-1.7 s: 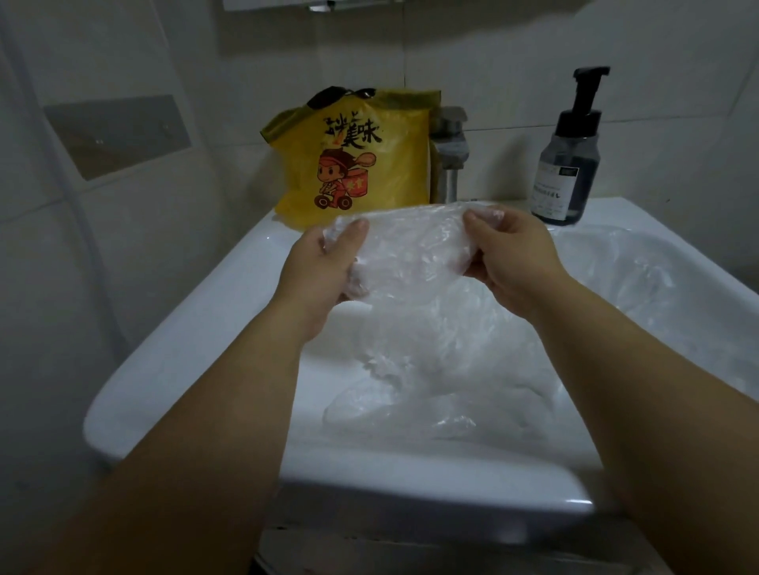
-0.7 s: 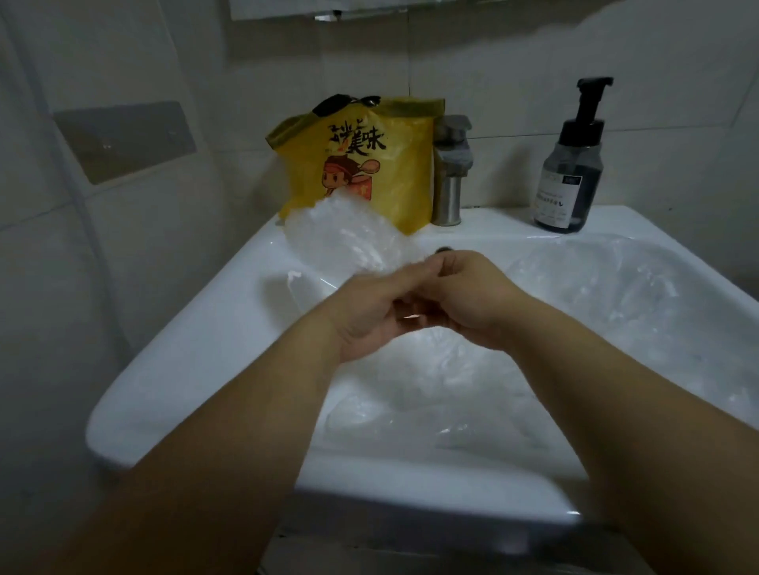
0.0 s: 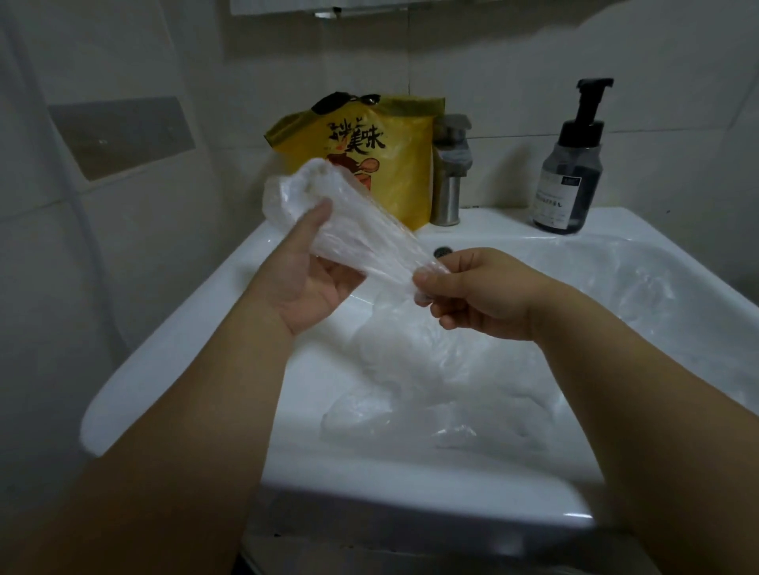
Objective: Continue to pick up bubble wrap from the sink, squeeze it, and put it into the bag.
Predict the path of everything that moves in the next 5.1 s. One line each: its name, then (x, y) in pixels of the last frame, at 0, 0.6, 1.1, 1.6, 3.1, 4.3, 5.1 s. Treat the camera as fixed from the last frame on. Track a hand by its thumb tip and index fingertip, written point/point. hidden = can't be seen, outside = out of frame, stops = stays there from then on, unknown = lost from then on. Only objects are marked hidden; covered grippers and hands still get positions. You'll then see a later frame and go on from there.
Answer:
clear plastic wrap piece: (350, 229) (368, 256) (401, 264) (400, 293) (398, 279) (405, 258) (392, 243)
left hand: (343, 207)/(358, 213) (374, 276)/(380, 262) (396, 304)/(416, 268) (406, 256)/(407, 259) (397, 271)/(383, 262) (400, 265)/(400, 227) (375, 231)/(367, 224)
right hand: (407, 273)/(407, 288) (383, 271)/(369, 265) (403, 246)/(415, 258) (391, 261)/(424, 230) (398, 262)/(394, 260) (416, 272)/(408, 241) (414, 249)/(408, 257)

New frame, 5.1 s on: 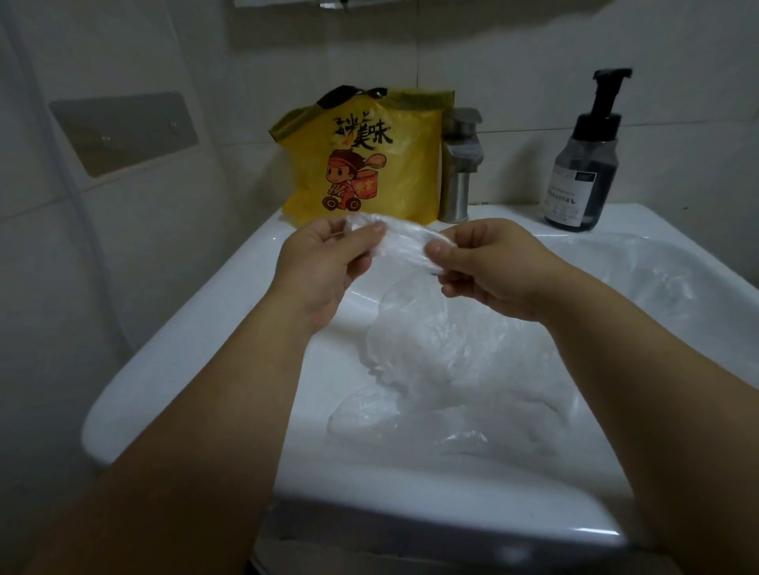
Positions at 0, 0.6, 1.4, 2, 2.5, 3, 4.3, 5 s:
clear plastic wrap piece: (400, 242) (382, 245) (413, 257) (412, 255) (390, 228) (379, 247) (381, 55) hidden
left hand: (382, 229)/(374, 222) (375, 203)/(404, 222) (389, 263)/(394, 248) (393, 242)/(395, 245) (381, 201)/(389, 215) (390, 205)/(419, 244) (354, 41)/(355, 37) (359, 79)/(365, 74)
right hand: (423, 247)/(417, 256) (401, 257)/(395, 267) (437, 255)/(426, 246) (428, 245)/(422, 253) (414, 248)/(413, 264) (398, 268)/(398, 289) (406, 57)/(403, 63) (399, 98)/(401, 101)

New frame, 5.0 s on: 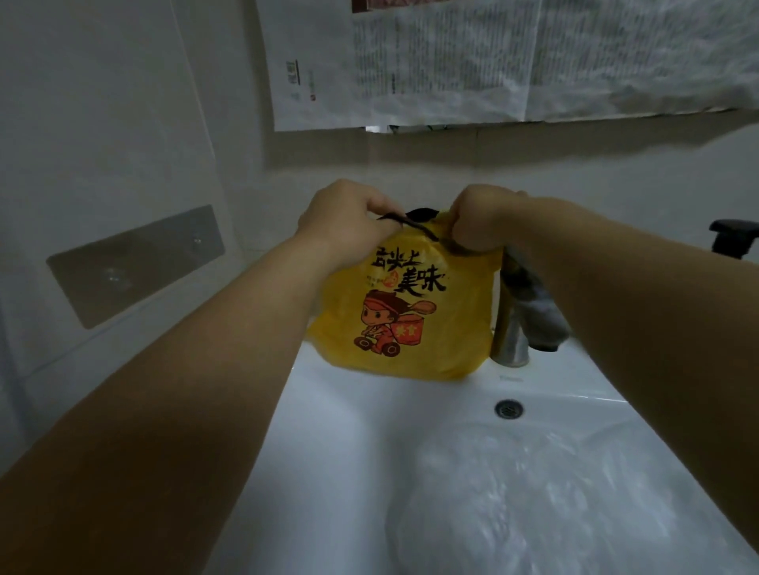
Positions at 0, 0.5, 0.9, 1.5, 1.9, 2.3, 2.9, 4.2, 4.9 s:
clear plastic wrap piece: hidden hidden hidden outside (558, 527) (521, 479) (553, 519) (532, 452) (544, 465)
left hand: (406, 216)/(414, 210) (400, 213)/(393, 186) (474, 398)/(478, 391) outside (553, 501)/(561, 485) (462, 469)/(451, 434) (537, 493)/(540, 474) (500, 471)/(504, 488) (480, 444)/(473, 422)
right hand: (450, 226)/(451, 224) (462, 176)/(435, 173) (525, 368)/(495, 365) outside (567, 519)/(547, 489) (585, 482)/(579, 470) (562, 496)/(588, 426) (588, 491)/(570, 471) (637, 487)/(617, 488)

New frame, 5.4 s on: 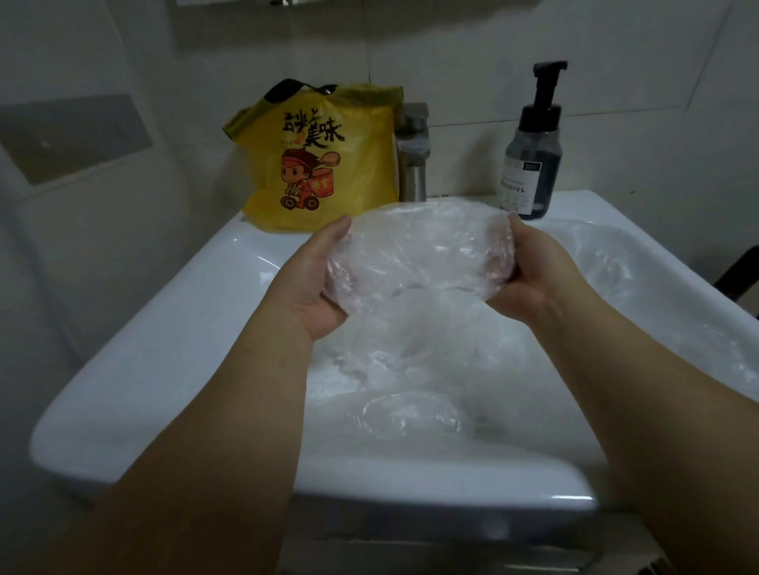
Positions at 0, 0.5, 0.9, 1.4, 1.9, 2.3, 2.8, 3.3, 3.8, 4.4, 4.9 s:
clear plastic wrap piece: (420, 251) (408, 257) (421, 293) (437, 285) (393, 254) (407, 255) (421, 273) (413, 289) (425, 246) (437, 254) (447, 223)
left hand: (358, 217)/(374, 222) (331, 219)/(363, 223) (371, 215)/(369, 212) (437, 245)/(450, 260) (374, 195)/(365, 208) (343, 207)/(348, 225) (368, 254)/(357, 215) (369, 267)/(356, 242) (352, 226)/(351, 240) (422, 308)/(409, 290) (427, 279)/(424, 277)
right hand: (494, 216)/(462, 224) (488, 220)/(470, 220) (455, 214)/(435, 234) (453, 199)/(447, 226) (415, 234)/(384, 271) (447, 220)/(432, 237) (470, 253)/(483, 208) (461, 305)/(461, 273) (483, 215)/(484, 207) (471, 199)/(483, 198) (440, 217)/(426, 219)

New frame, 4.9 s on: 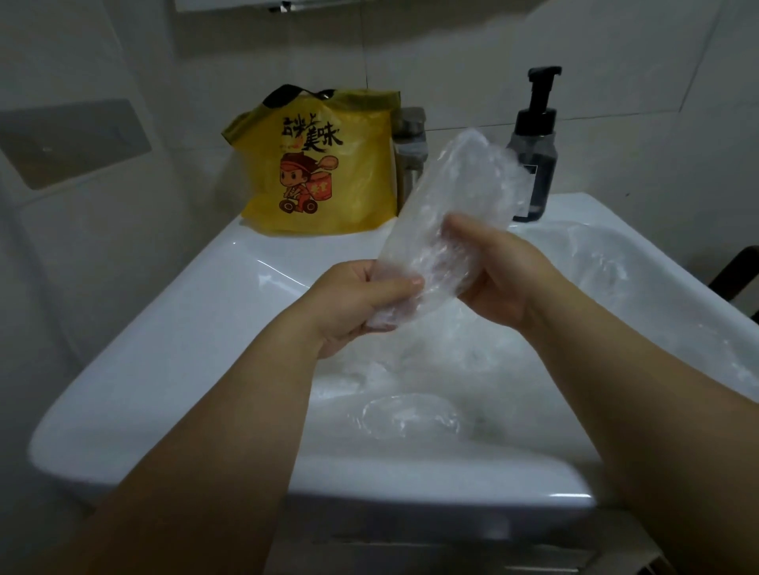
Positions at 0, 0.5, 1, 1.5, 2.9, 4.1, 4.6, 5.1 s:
clear plastic wrap piece: (445, 225) (432, 239) (430, 238) (361, 266) (422, 292) (404, 266) (418, 256) (415, 283)
left hand: (425, 281)/(423, 279) (432, 309)/(431, 307) (427, 293)/(428, 293) (335, 214)/(341, 221) (390, 322)/(422, 299) (386, 270)/(394, 249) (379, 265)/(395, 247) (398, 266)/(403, 270)
right hand: (438, 220)/(424, 222) (434, 219)/(406, 239) (450, 198)/(407, 229) (401, 332)/(409, 340) (390, 268)/(427, 230) (417, 263)/(402, 264) (438, 263)/(417, 232) (421, 261)/(423, 249)

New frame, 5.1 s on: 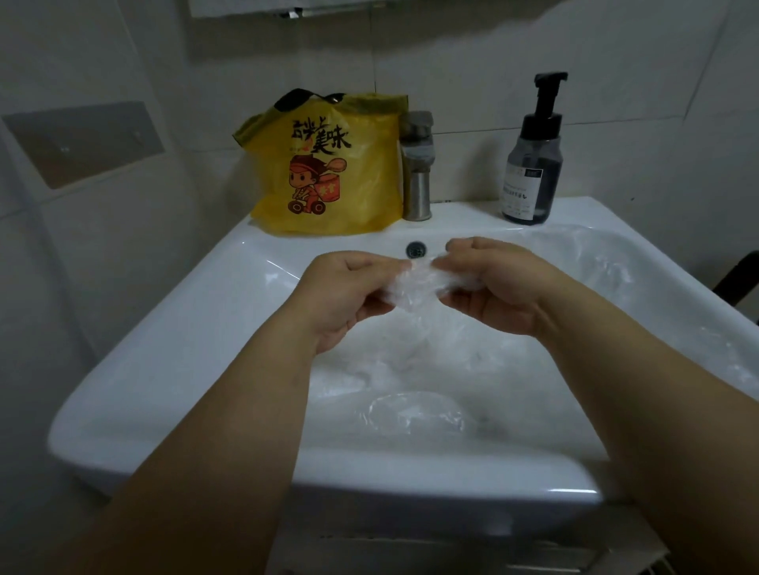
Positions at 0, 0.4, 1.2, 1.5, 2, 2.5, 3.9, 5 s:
clear plastic wrap piece: (421, 283) (422, 290) (381, 239) (378, 253) (383, 264) (405, 257) (411, 285) (413, 266)
left hand: (404, 266)/(409, 270) (434, 306)/(437, 296) (427, 241)/(432, 257) (395, 230)/(419, 238) (389, 235)/(399, 242) (375, 235)/(375, 232) (398, 282)/(395, 284) (411, 269)/(407, 245)
right hand: (427, 261)/(429, 250) (418, 274)/(444, 215) (401, 261)/(389, 282) (396, 280)/(390, 297) (406, 255)/(396, 264) (430, 243)/(427, 243) (424, 269)/(430, 288) (431, 270)/(424, 245)

